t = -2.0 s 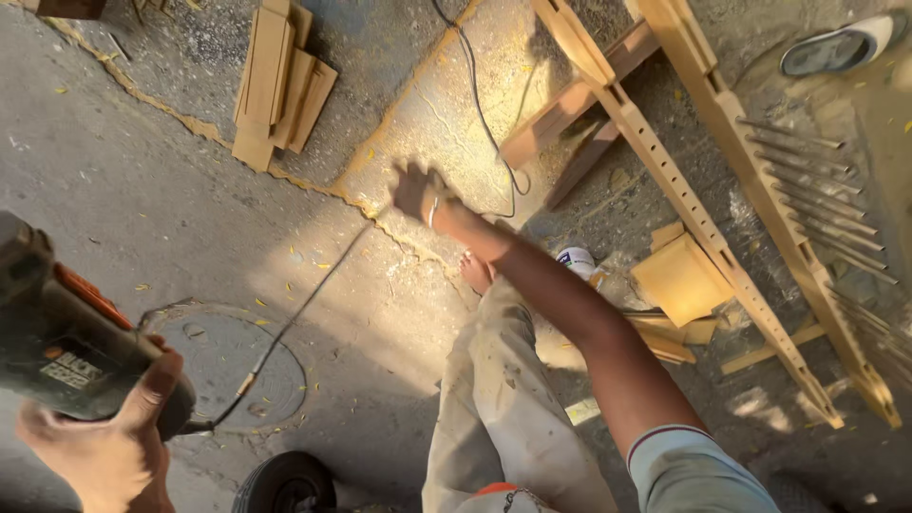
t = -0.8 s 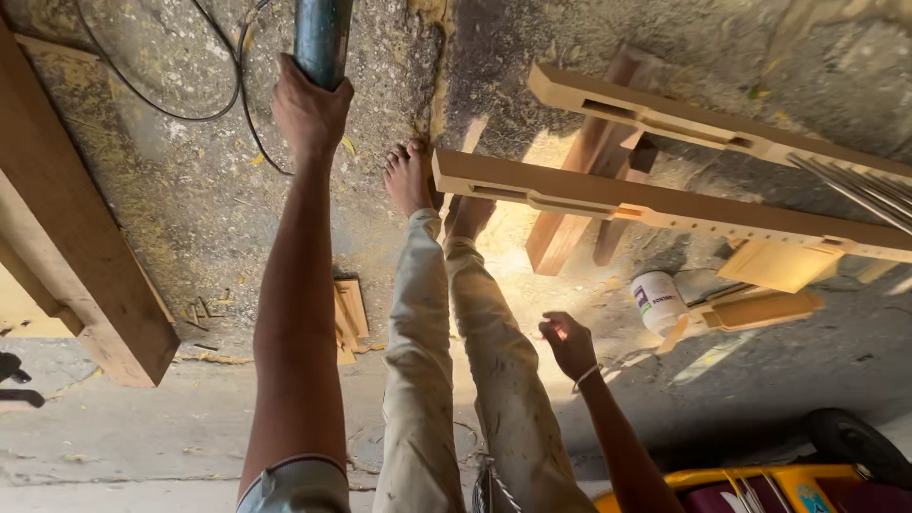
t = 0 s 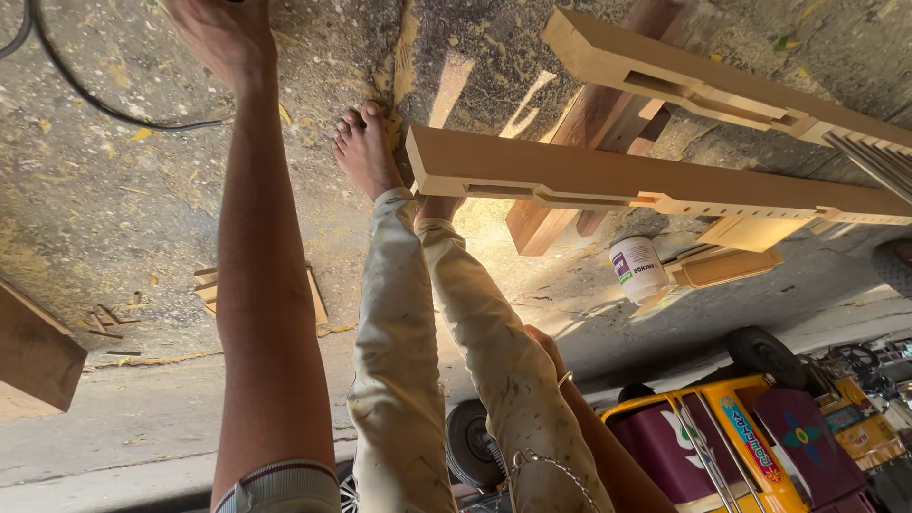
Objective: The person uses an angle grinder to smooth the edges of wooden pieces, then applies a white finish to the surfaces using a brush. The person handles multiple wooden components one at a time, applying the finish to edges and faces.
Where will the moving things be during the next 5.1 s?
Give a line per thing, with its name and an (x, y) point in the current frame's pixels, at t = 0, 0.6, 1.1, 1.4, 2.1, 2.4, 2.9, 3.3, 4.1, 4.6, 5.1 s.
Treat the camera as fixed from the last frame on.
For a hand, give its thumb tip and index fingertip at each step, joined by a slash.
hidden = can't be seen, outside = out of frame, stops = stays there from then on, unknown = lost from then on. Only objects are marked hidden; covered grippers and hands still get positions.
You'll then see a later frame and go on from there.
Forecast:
dark teal angle grinder: hidden hidden (280, 2) (267, 4) hidden hidden hidden hidden hidden (259, 75) (259, 75)
left hand: outside outside outside outside (296, 202)/(262, 214) (325, 334)/(305, 335) (356, 395)/(345, 392) (338, 381)/(327, 374) (456, 191)/(440, 169) (443, 176)/(428, 170) (460, 150)/(449, 147)
right hand: (510, 355)/(510, 343) (508, 355)/(509, 342) (507, 343)/(507, 331) (505, 339)/(506, 327) (515, 304)/(511, 301) (530, 298)/(526, 292) (472, 374)/(474, 357) (485, 452)/(490, 428) (548, 394)/(558, 369) (572, 387)/(594, 366) (611, 387)/(624, 378)

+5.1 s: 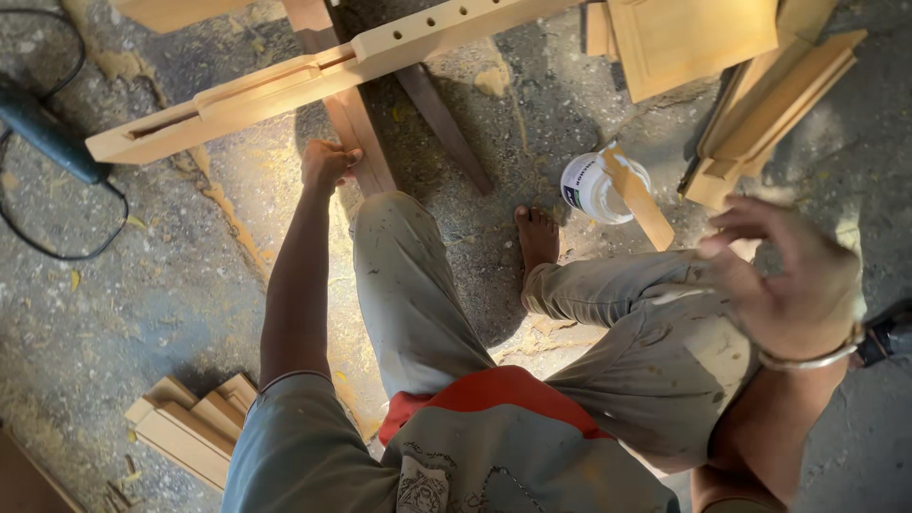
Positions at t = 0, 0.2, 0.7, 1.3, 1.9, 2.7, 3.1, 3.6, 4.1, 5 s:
flat wooden glue spreader: (636, 197) (636, 197) (625, 193) (620, 153) (659, 159) (725, 168) (736, 191) (690, 192) (639, 193) (651, 225)
long wooden panel with tenons: (182, 443) (182, 443) (182, 443) (182, 443) (236, 449) (287, 286) (378, 167) (414, 146) (496, 173) (522, 149)
left hand: (358, 146)/(352, 152) (356, 142)/(349, 149) (333, 138)/(320, 147) (267, 382)/(251, 390) (289, 421)/(239, 478) (213, 291)/(234, 230) (363, 182)/(333, 161) (381, 159)/(351, 143) (440, 164)/(392, 142) (457, 165)/(427, 136)
right hand: (709, 230)/(732, 194) (753, 193)/(780, 172) (634, 222)/(667, 184) (610, 208)/(641, 183) (680, 162)/(689, 169) (729, 218)/(725, 213) (750, 214)/(728, 225) (699, 227)/(707, 218) (659, 218)/(661, 210) (670, 247)/(659, 247)

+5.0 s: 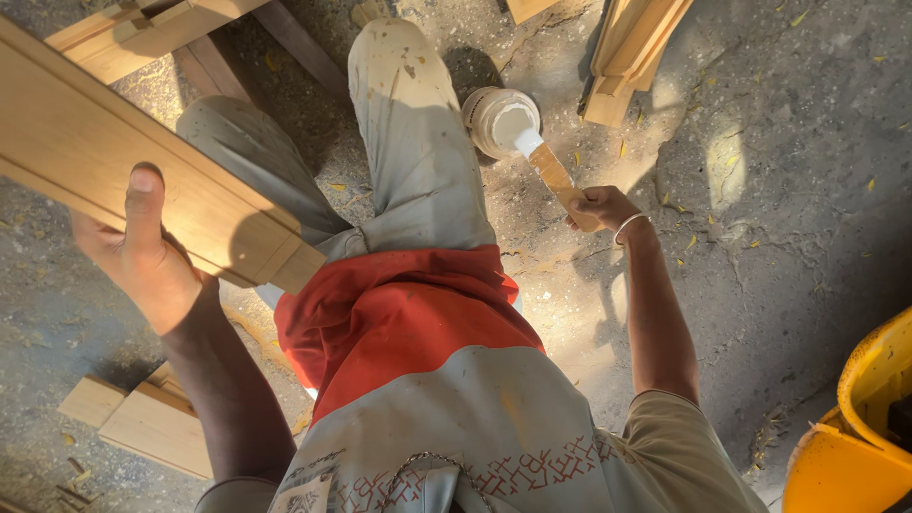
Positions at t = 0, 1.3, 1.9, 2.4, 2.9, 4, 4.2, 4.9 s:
flat wooden glue spreader: (554, 177) (243, 250) (234, 262) (235, 261) (260, 238) (174, 341) (164, 350) (244, 376)
long wooden panel with tenons: (121, 160) (66, 164) (16, 196) (6, 188) (23, 192) outside outside outside
left hand: (142, 175)/(124, 146) outside/(25, 68) outside outside outside outside outside outside
right hand: (572, 198)/(567, 199) (324, 242)/(273, 228) (338, 238)/(270, 249) (333, 232)/(271, 252) (362, 207)/(297, 220) (278, 342)/(234, 314) (269, 349)/(231, 329) (313, 361)/(281, 354)

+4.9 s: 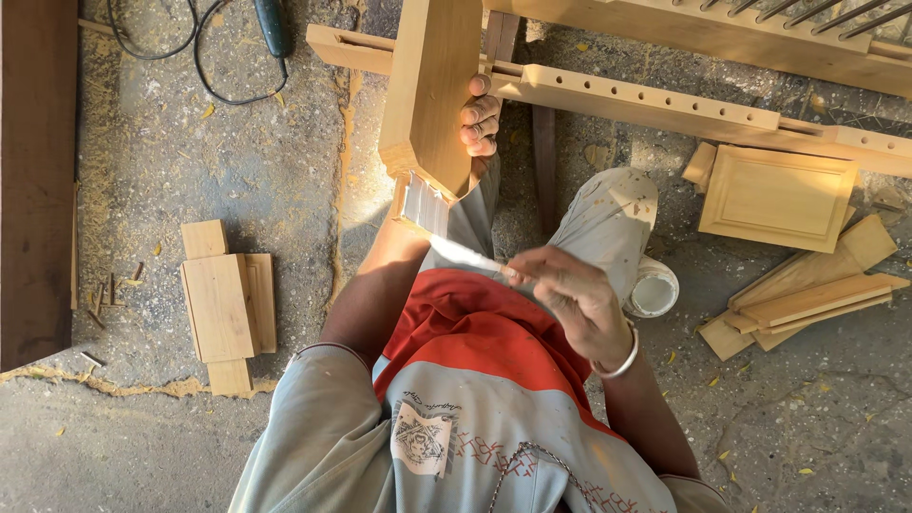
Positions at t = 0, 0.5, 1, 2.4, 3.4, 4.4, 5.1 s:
flat wooden glue spreader: (482, 262) (485, 271) (585, 165) (543, 145) (559, 147) (622, 168) (578, 51)
long wooden panel with tenons: (432, 97) (427, 84) (364, 51) (447, 71) (434, 85) (427, 17) (418, 1)
left hand: (443, 85)/(476, 87) (438, 80)/(471, 82) (392, 78)/(394, 37) (408, 49)/(449, 53) (393, 61)/(435, 45) (385, 40)/(418, 24) (425, 48)/(440, 31)
right hand: (532, 284)/(509, 269) (541, 292)/(512, 274) (601, 219)/(570, 187) (578, 159)/(539, 144) (543, 208)/(561, 179) (596, 232)/(605, 176) (564, 137)/(565, 70)

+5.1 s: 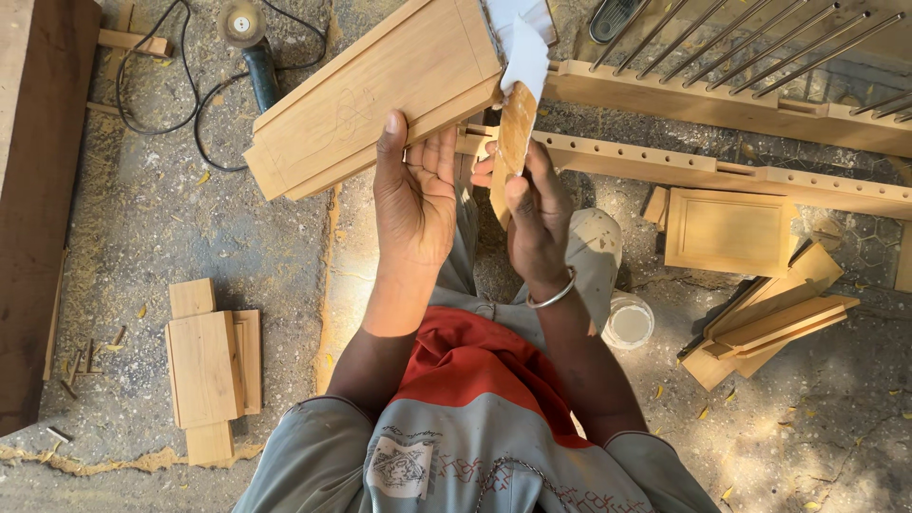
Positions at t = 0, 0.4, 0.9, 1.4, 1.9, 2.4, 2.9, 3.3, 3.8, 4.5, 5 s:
flat wooden glue spreader: (517, 117) (481, 156) (486, 127) (486, 136) (581, 173) (500, 135) (465, 116) (502, 138) (482, 187) (463, 182) (481, 165)
long wooden panel with tenons: (382, 88) (364, 89) (375, 84) (364, 87) (246, 67) (363, 112) (359, 113) stops
left hand: (391, 124)/(403, 109) (373, 122)/(384, 105) (350, 117)/(370, 100) (343, 118)/(366, 103) (326, 92)/(318, 87) (386, 133)/(369, 75) (374, 137)/(369, 77) (378, 133)/(362, 76) (371, 135)/(357, 77) (364, 136)/(354, 77) (358, 135)/(348, 76)
right hand: (516, 186)/(510, 131) (497, 219)/(491, 169) (505, 190)/(500, 147) (505, 185)/(504, 155) (582, 221)/(560, 190) (531, 187)/(505, 153) (487, 197)/(476, 150) (523, 199)/(501, 174) (509, 235)/(503, 193) (497, 224)/(499, 184) (501, 224)/(506, 185)

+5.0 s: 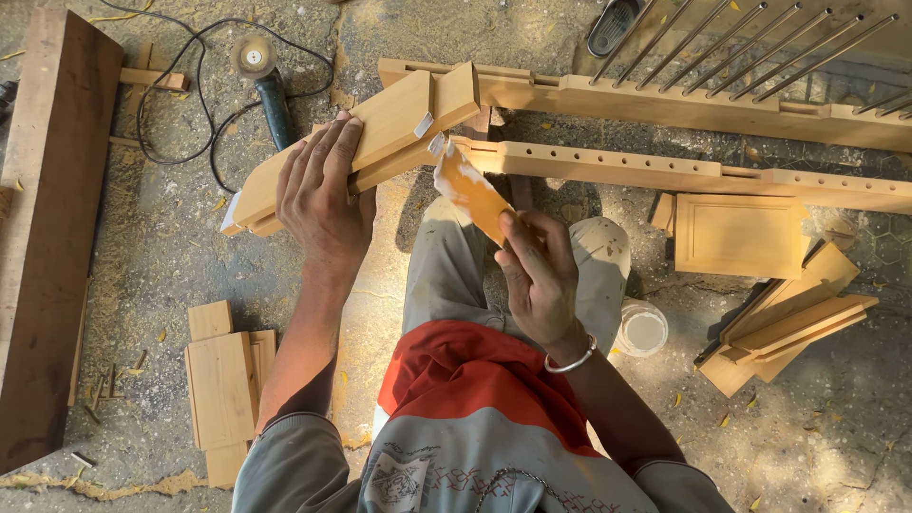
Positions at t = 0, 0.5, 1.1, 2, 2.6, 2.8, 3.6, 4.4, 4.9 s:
flat wooden glue spreader: (476, 195) (577, 211) (461, 216) (492, 225) (472, 223) (452, 261) (441, 316) (527, 295) (480, 221)
long wooden panel with tenons: (356, 148) (369, 162) (385, 256) (376, 257) (403, 236) (398, 234) (390, 308) (373, 269) (387, 268)
left hand: (361, 168)/(352, 116) (355, 188)/(360, 155) (383, 199)/(408, 237) (376, 203)/(399, 237) (405, 223)/(376, 215) (385, 225)/(361, 219) (425, 256)/(437, 273) (394, 218)/(385, 244) (404, 233)/(369, 246)
right hand: (496, 250)/(500, 213) (588, 263)/(553, 234) (490, 248)/(474, 232) (525, 261)/(507, 241) (509, 266)/(500, 244) (512, 297)/(495, 272) (498, 304)/(459, 293) (570, 299)/(548, 274) (490, 268)/(495, 238)

